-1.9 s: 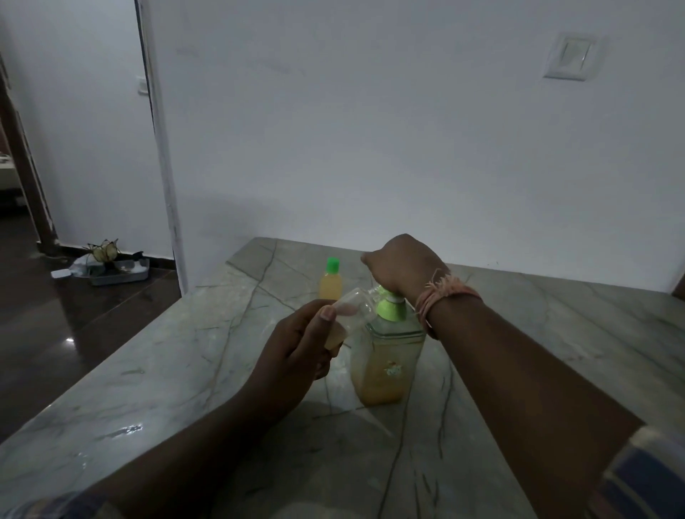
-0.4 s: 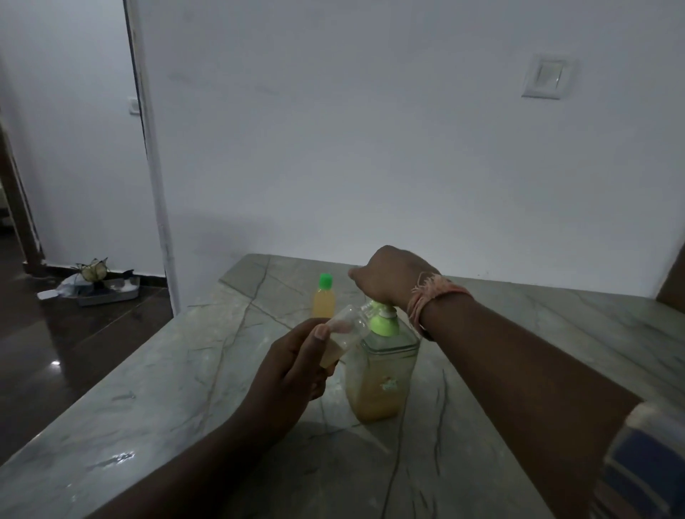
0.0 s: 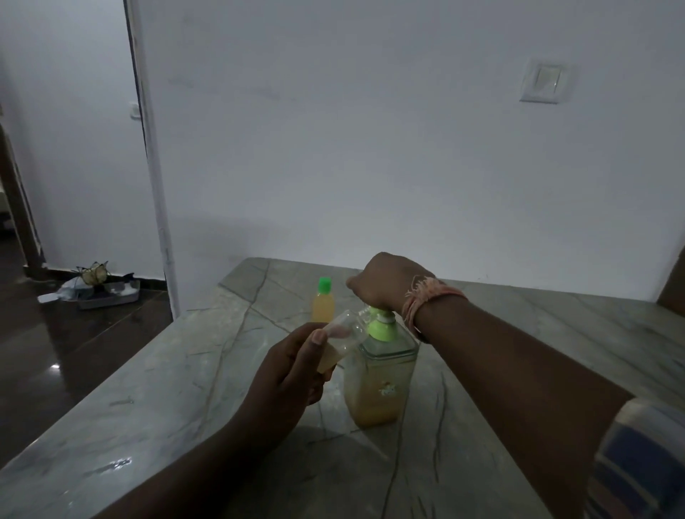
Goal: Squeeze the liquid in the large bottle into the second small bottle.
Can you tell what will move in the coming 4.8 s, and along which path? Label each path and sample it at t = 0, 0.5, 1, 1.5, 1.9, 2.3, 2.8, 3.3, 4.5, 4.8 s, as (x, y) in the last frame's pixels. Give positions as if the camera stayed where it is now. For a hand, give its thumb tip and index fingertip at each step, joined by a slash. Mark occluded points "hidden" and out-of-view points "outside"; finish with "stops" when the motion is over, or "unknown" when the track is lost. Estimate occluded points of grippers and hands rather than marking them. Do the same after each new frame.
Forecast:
right hand: (355, 277)/(371, 289) (354, 268)/(373, 283) (352, 259)/(373, 279) (354, 264)/(372, 286) (355, 262)/(373, 281) (357, 266)/(374, 283) (356, 262)/(373, 281) (358, 269)/(374, 288) (355, 270)/(376, 284) (359, 276)/(374, 292)

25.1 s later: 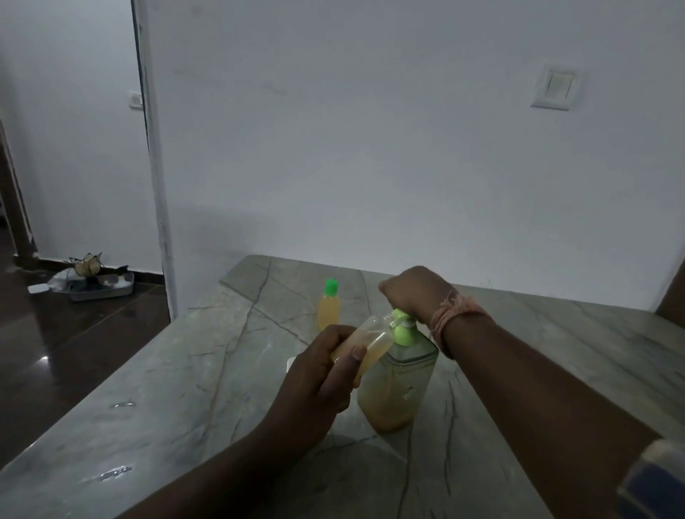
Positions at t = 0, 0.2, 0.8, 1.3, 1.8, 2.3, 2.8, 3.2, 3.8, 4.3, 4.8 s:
right hand: (383, 283)/(393, 302) (380, 285)/(392, 301) (375, 278)/(393, 293) (373, 277)/(390, 292) (377, 275)/(394, 287) (375, 275)/(395, 291) (375, 277)/(393, 293) (372, 270)/(393, 284) (378, 277)/(395, 293) (368, 260)/(383, 284) (371, 261)/(381, 290)

